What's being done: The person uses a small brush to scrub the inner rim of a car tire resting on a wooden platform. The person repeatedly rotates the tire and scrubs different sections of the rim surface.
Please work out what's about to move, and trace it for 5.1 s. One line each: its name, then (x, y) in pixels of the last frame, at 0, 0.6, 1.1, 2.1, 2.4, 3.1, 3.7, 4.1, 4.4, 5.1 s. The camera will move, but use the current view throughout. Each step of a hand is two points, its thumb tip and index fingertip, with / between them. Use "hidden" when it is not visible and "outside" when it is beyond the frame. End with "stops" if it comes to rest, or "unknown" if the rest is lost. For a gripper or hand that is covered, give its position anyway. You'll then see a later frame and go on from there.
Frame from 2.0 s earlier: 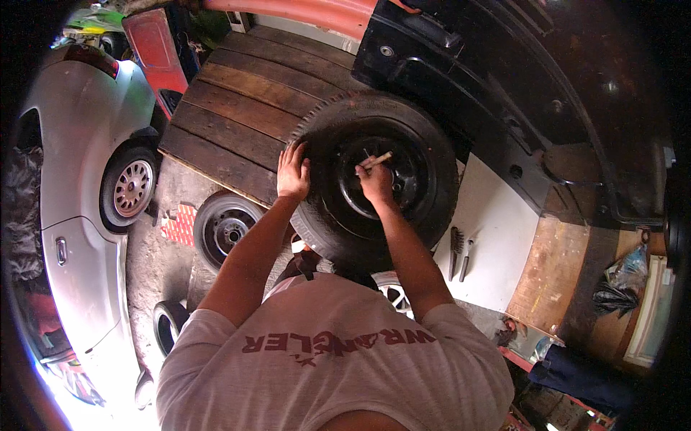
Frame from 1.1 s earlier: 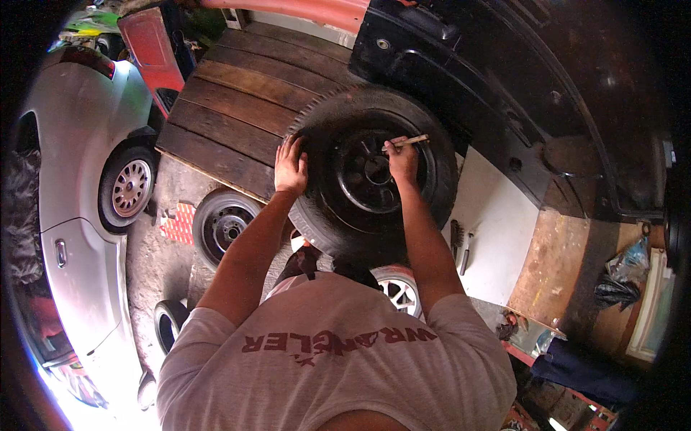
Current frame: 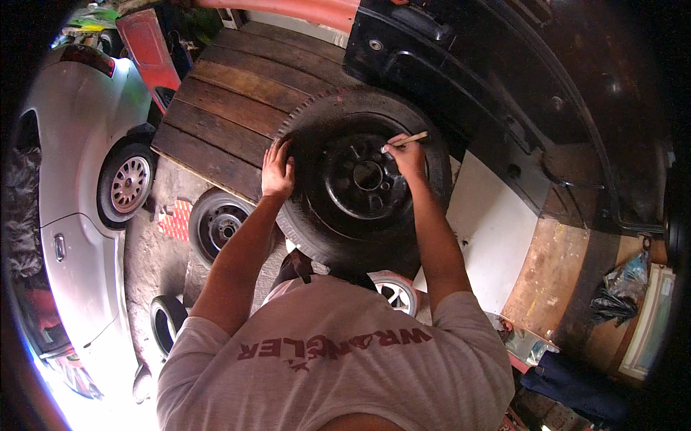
small wooden-handled brush: (405, 141) (405, 147) (403, 157) (405, 157) (391, 154) (388, 143) (390, 163) (384, 164) (385, 150) (382, 148)
right hand: (386, 147)/(390, 143) (383, 144)/(385, 144) (387, 150)/(390, 149) (387, 154)/(388, 155) (376, 151)/(378, 150) (370, 145)/(376, 143) (375, 156)/(378, 155) (368, 155)/(371, 152) (373, 146)/(374, 140) (373, 149)/(371, 144)

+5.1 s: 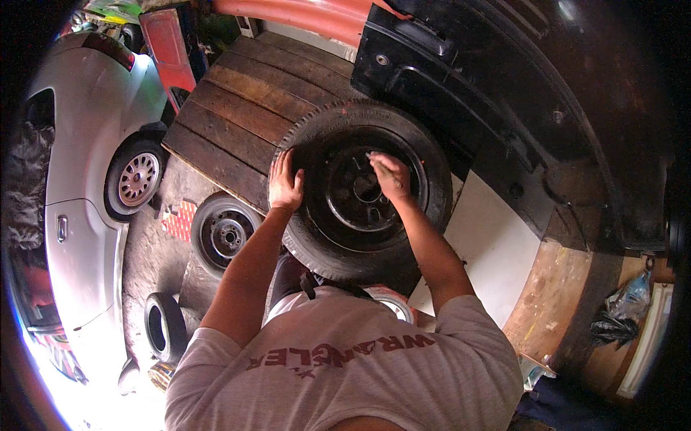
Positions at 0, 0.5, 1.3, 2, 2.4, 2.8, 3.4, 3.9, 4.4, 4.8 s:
small wooden-handled brush: (383, 162) (389, 162) (406, 188) (397, 197) (396, 197) (399, 193) (405, 171) (403, 174) (393, 161) (395, 168)
left hand: (303, 169)/(290, 149) (304, 170)/(291, 149) (312, 173)/(306, 155) (365, 191)/(363, 186) (364, 189)/(362, 185) (365, 188)/(359, 182) (317, 176)/(303, 152) unknown
right hand: (374, 162)/(372, 157) (374, 157)/(374, 153) (388, 185)/(391, 181) (385, 195)/(387, 193) (384, 194)/(386, 192) (379, 190)/(380, 189) (390, 170)/(393, 168) (390, 170)/(392, 170) (380, 161)/(379, 156) (382, 170)/(382, 165)

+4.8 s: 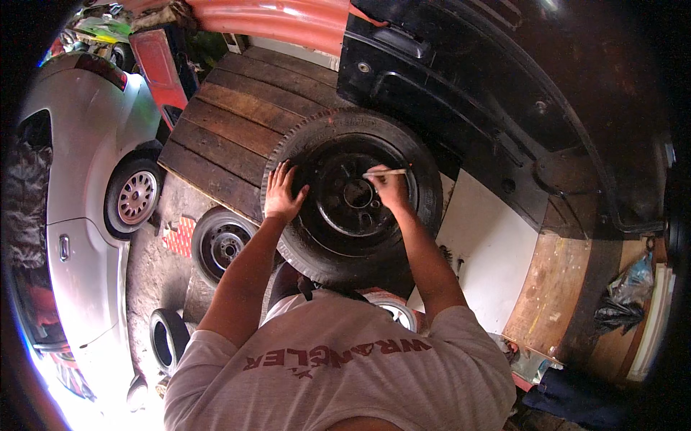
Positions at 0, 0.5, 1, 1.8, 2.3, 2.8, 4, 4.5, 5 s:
small wooden-handled brush: (384, 172) (400, 177) (397, 176) (392, 174) (382, 181) (394, 176) (392, 161) (387, 173) (387, 179)
right hand: (371, 175)/(371, 171) (384, 176)/(387, 171) (383, 175)/(386, 172) (377, 174)/(381, 172) (372, 183)/(373, 179) (377, 175)/(377, 171) (375, 171)/(378, 166) (371, 179)/(373, 178) (372, 186)/(374, 185)

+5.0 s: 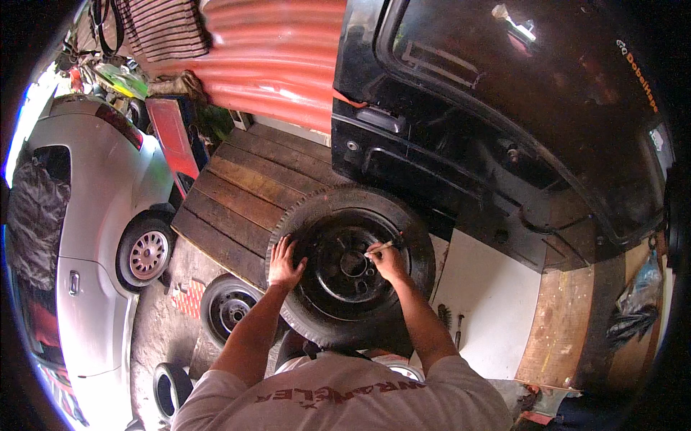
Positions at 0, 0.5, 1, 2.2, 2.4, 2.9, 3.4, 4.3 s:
small wooden-handled brush: (381, 248) (377, 252) (377, 249) (386, 250) (384, 243) (380, 241) (370, 248) (378, 270)
right hand: (368, 255)/(370, 254) (367, 254)/(368, 251) (366, 251)/(367, 250) (374, 255)/(377, 251) (371, 248)/(373, 244) (370, 239)/(372, 237) (361, 246)/(363, 244) (360, 271)/(361, 270)

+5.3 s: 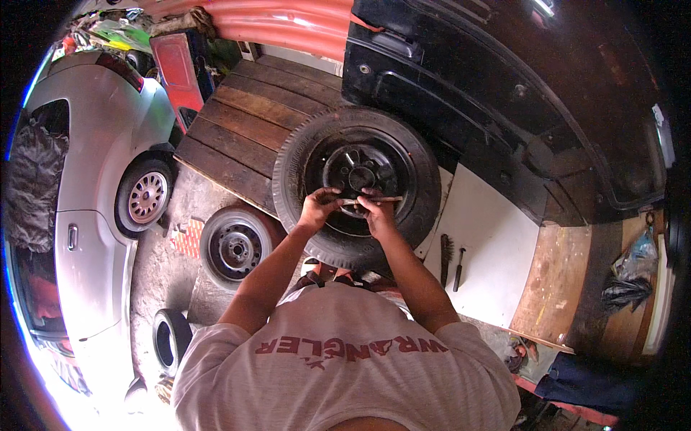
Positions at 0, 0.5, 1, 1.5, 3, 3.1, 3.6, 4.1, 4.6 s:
small wooden-handled brush: (370, 200) (372, 199) (376, 195) (444, 221) (450, 254) (450, 254) hidden hidden hidden
small black-handled metal brush tool: (459, 269) (459, 269) (459, 269) (459, 269) (454, 267) (458, 266) (439, 221) (400, 167) (395, 181)
left hand: (341, 202)/(339, 193) (345, 196)/(343, 192) (351, 196)/(349, 188) (397, 216)/(396, 206) (426, 243)/(435, 230) (430, 241)/(440, 229) (361, 202)/(362, 183) (313, 185)/(305, 166) (315, 188)/(308, 170)
right hand: (362, 197)/(361, 194) (361, 195)/(368, 195) (369, 195)/(373, 191) (439, 229)/(442, 225) (454, 274)/(457, 271) (457, 274)/(460, 269) (447, 231)/(453, 222) (398, 169)/(401, 162) (391, 177)/(393, 172)

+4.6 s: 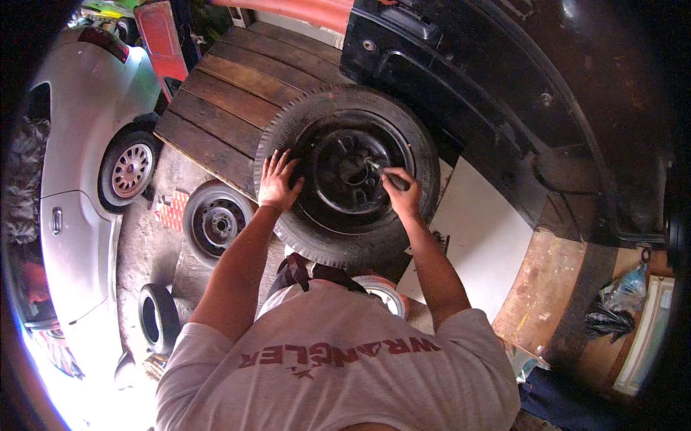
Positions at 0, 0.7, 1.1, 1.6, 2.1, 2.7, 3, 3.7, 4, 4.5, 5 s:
small black-handled metal brush tool: (390, 177) (391, 161) (393, 176) (397, 173) (394, 173) (391, 173) (390, 174) (387, 177) (388, 172) (388, 170) (382, 164)

